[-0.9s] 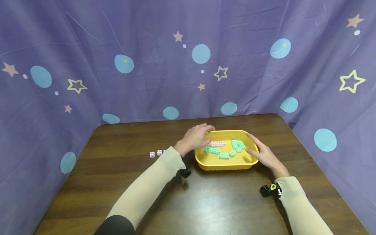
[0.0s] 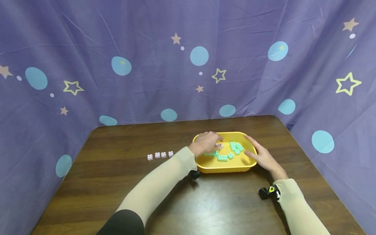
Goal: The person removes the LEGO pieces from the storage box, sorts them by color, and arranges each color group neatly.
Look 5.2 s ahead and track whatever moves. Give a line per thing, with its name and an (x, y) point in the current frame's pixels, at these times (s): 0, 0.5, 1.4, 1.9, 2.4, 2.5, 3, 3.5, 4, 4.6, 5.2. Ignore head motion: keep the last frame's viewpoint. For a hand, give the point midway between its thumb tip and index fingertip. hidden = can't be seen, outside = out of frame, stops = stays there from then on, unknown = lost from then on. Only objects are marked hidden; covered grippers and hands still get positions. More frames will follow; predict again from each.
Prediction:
long pink brick with axles: (218, 146) (218, 146) (218, 147) (219, 146) (223, 143) (224, 143) (222, 142) (203, 145) (176, 148) (156, 163) (152, 167)
left hand: (218, 144) (217, 146) (218, 146) (220, 146) (223, 143) (224, 143) (220, 142) (202, 145) (175, 148) (154, 161) (150, 166)

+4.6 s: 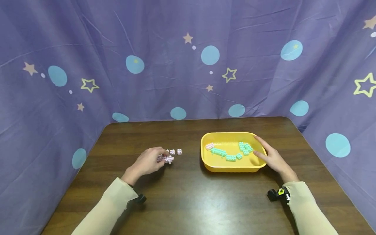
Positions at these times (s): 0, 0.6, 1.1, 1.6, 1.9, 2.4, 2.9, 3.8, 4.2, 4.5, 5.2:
left hand: (163, 158) (159, 162) (159, 164) (159, 164) (161, 161) (179, 149) (204, 143) (208, 144) stops

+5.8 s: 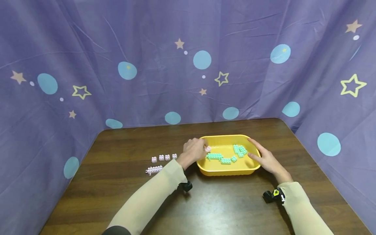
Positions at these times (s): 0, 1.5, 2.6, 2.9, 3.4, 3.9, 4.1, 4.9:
medium pink rectangular brick: (207, 149) (188, 150) (172, 169) (171, 168) (171, 168) (170, 168) (170, 168) hidden
left hand: (203, 148) (183, 150) (165, 170) (165, 169) (164, 169) (164, 169) (164, 170) (174, 157)

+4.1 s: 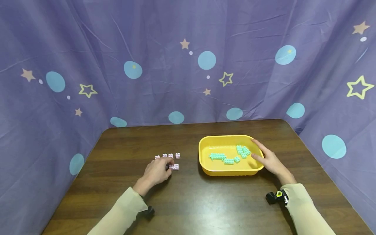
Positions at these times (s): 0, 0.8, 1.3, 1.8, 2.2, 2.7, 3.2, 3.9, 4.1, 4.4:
long green brick with axles: (217, 157) (217, 157) (217, 157) (217, 157) (217, 157) (222, 157) (222, 157) (221, 146) (213, 147) (200, 153)
left hand: (167, 169) (177, 156) (206, 150) (220, 153) (221, 156) (218, 156) (216, 155) (219, 146) (211, 147) (200, 152)

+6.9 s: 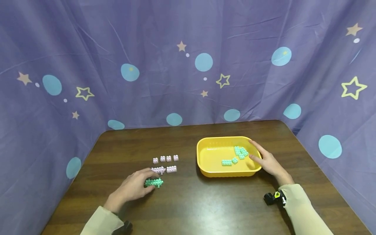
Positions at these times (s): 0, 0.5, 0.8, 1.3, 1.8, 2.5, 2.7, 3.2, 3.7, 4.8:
medium green rectangular brick: (227, 163) (227, 163) (227, 163) (227, 163) (227, 163) (227, 163) (227, 163) (226, 163) (226, 161) (210, 158)
left hand: (153, 183) (176, 164) (201, 155) (220, 154) (225, 161) (224, 163) (223, 164) (223, 163) (223, 162) (206, 159)

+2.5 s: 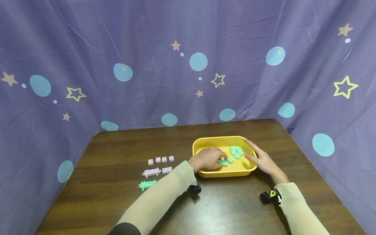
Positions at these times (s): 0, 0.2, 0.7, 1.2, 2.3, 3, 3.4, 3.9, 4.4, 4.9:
medium green rectangular brick: (223, 163) (223, 163) (222, 163) (222, 161) (206, 159) (185, 171) (175, 178) (167, 180) stops
left hand: (220, 164) (219, 164) (219, 164) (219, 162) (201, 159) (182, 172) (172, 179) (164, 181) stops

